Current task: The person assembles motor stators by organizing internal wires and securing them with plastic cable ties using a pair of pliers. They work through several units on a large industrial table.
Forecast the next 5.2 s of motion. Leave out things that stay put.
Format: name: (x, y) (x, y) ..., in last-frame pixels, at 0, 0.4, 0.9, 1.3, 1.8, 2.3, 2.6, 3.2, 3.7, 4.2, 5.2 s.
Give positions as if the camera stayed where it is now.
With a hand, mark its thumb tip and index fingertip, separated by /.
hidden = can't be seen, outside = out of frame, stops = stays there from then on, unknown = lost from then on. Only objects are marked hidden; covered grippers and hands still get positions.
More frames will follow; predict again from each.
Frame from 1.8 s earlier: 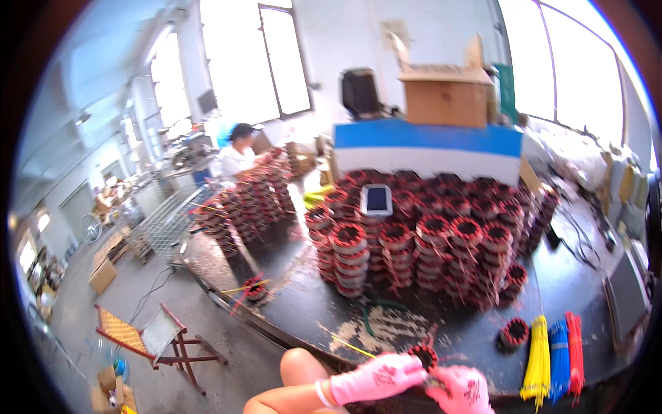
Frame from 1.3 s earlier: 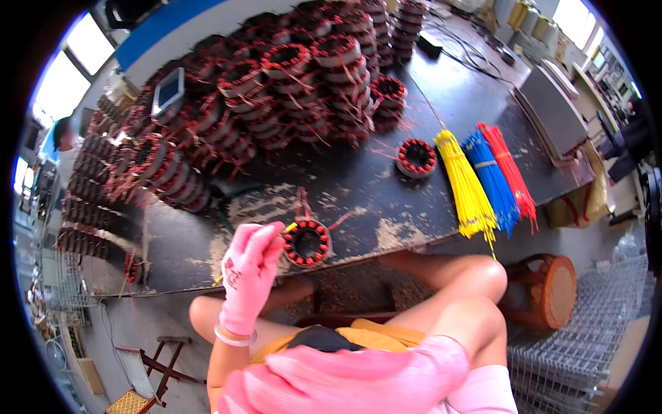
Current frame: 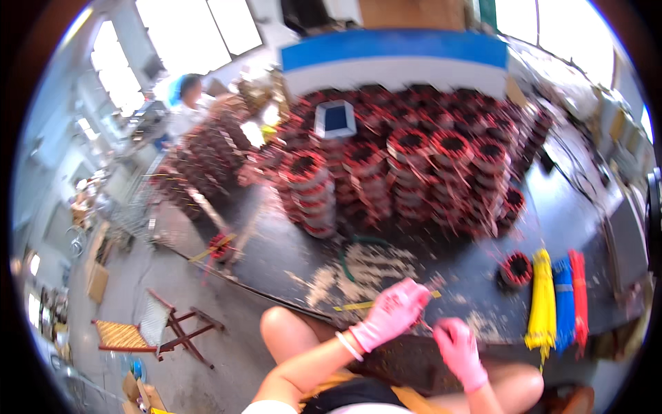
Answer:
stator ring with red windings: (414, 316) (406, 318) (407, 320) (406, 320) (407, 320) (413, 322) (413, 323) hidden hidden hidden (390, 306)
left hand: (420, 303)/(425, 295) (411, 296)/(415, 288) (413, 300)/(417, 290) (412, 303)/(417, 291) (413, 303)/(418, 291) (417, 304)/(422, 292) (417, 307)/(422, 296) (414, 317)/(421, 309) (421, 315)/(425, 307) (422, 317)/(425, 308) (422, 322)/(427, 315)
right hand: (433, 333)/(437, 326) (418, 302)/(415, 308) (418, 306)/(416, 308) (459, 299)/(456, 299) (425, 330)/(427, 327) (427, 311)/(425, 309) (440, 316)/(438, 312) (436, 318)/(434, 310) (437, 312)/(434, 305) (435, 311)/(434, 308) (435, 329)/(437, 316)

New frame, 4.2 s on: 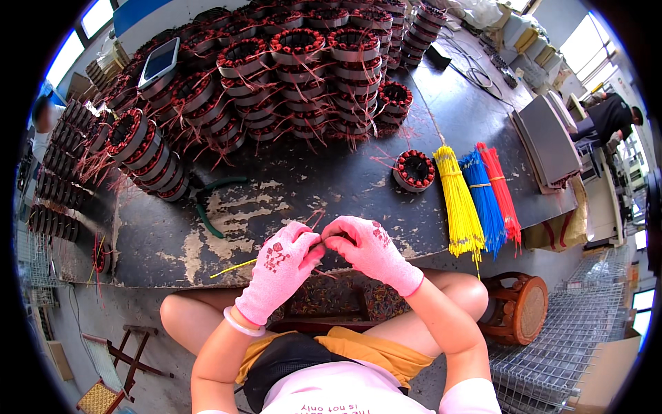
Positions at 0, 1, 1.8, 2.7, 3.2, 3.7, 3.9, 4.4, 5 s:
left hand: (317, 252)/(316, 240) (319, 257)/(321, 248) (320, 256)/(321, 247) (320, 260)/(323, 251) stops
right hand: (330, 241)/(328, 237) (338, 261)/(335, 245) (334, 251)/(338, 236) (333, 258)/(338, 249) (347, 279)/(360, 268) (338, 260)/(345, 250) (335, 259)/(337, 257) (332, 263)/(334, 257) (339, 268)/(330, 256)

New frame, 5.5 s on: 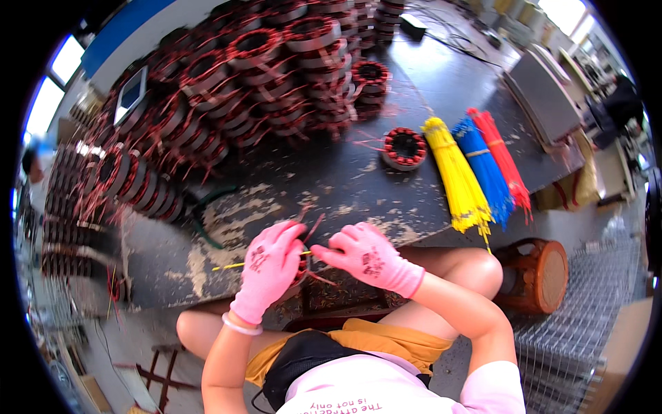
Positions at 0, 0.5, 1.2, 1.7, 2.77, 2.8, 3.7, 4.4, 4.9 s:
stator ring with red windings: (298, 267) (288, 270) (295, 269) (301, 268) hidden hidden (275, 251) stops
yellow wire sleeve: (248, 263) (288, 254) (314, 255) (247, 270) (252, 261) (253, 262) (264, 261) stops
blue wire sleeve: hidden hidden (226, 253) (260, 260) (252, 262) (253, 264) (265, 264) stops
left hand: (293, 247)/(296, 230) (283, 242)/(288, 228) (317, 273)/(338, 268) (300, 247)/(299, 223) (310, 254)/(308, 243) (312, 255)/(310, 244) (320, 260)/(320, 251) stops
right hand: (335, 260)/(310, 251) (498, 221)/(502, 239) (364, 293)/(363, 288) (321, 254)/(320, 245) (325, 243)/(320, 237) (326, 242)/(321, 237) (339, 257)/(335, 251) (336, 259)/(334, 253) (333, 252)/(335, 258)

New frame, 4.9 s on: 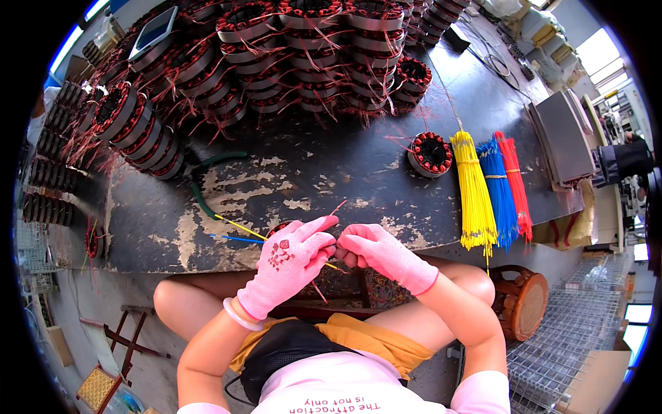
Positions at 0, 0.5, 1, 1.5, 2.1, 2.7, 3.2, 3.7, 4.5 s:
stator ring with red windings: (279, 231) (281, 231) (279, 231) (278, 230) (280, 229) (281, 229) (302, 255) (292, 252) hidden
yellow wire sleeve: (267, 239) (269, 239) (266, 240) (266, 239) (266, 239) (266, 238) (298, 251) (290, 251) hidden
blue wire sleeve: (265, 242) (265, 242) (264, 242) (263, 242) (263, 241) (265, 242) (307, 244) (297, 243) hidden
left hand: (325, 252)/(329, 241) (323, 254)/(329, 244) (321, 255)/(326, 244) (322, 254)/(327, 245) (322, 255)/(327, 246) (319, 253)/(325, 241) (297, 237)/(313, 216) (287, 232)/(300, 214) (373, 280)/(378, 258)
right hand: (341, 245)/(341, 251) (348, 246)/(343, 256) (338, 258)/(343, 249) (339, 258)/(341, 245) (337, 250)/(340, 255) (347, 257)/(333, 242) (351, 250)/(338, 235) (522, 245)/(528, 249) (498, 309)/(507, 307)

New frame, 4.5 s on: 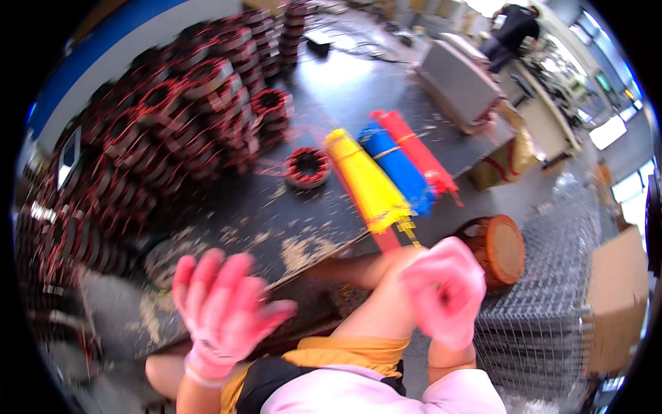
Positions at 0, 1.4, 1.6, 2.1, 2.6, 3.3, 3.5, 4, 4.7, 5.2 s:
red wire sleeve: (388, 241) (193, 309) (197, 309) (203, 303) stops
left hand: (268, 298)/(246, 280) (240, 284)/(237, 274) (246, 283)/(241, 275) (251, 285)/(247, 276) (251, 286)/(248, 277) (252, 287)/(249, 278) (251, 286)/(249, 278) stops
right hand: (409, 280)/(413, 275) (249, 268)/(244, 264) (250, 268)/(248, 264) (266, 283)/(251, 265) (263, 280)/(260, 271) (262, 278)/(266, 286) (266, 281)/(260, 269) (262, 279)/(261, 273) (276, 261)/(284, 269) (262, 280)/(262, 277)

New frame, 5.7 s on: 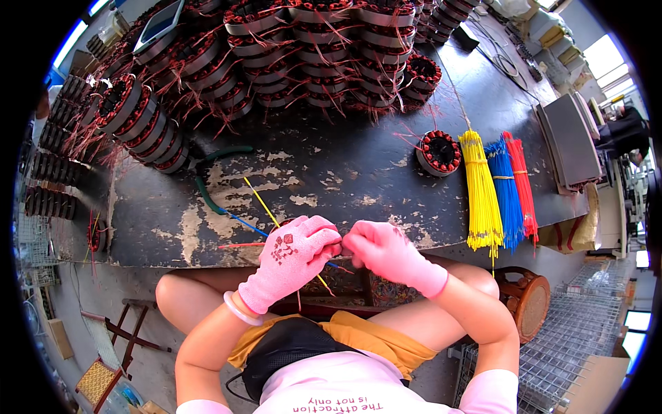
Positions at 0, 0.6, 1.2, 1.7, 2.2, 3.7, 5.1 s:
stator ring with red windings: hidden hidden (300, 247) (321, 257) (306, 227) (284, 203) (278, 205)
yellow wire sleeve: (279, 227) (277, 226) (292, 238) (272, 218) (293, 218) (279, 200) (274, 201)
blue wire sleeve: (267, 236) (266, 235) (305, 251) (256, 241) (308, 223) (286, 198) (275, 192)
red wire sleeve: (265, 244) (264, 243) (297, 245) (256, 277) (308, 213) (282, 196) (273, 225)
green-handled pliers: (205, 167) (205, 167) (205, 167) (210, 174) (338, 174) (353, 223) (364, 218)
left hand: (329, 249)/(333, 241) (331, 248)/(331, 236) (292, 280)/(316, 226) (319, 274)/(316, 228) (315, 256)/(307, 203) (284, 233)/(282, 176) (295, 226)/(258, 178)
right hand: (343, 243)/(343, 241) (354, 249)/(336, 236) (346, 227)/(335, 206) (221, 208)/(241, 155) (361, 186)/(335, 181) (357, 223)/(344, 237) (365, 214)/(347, 232)

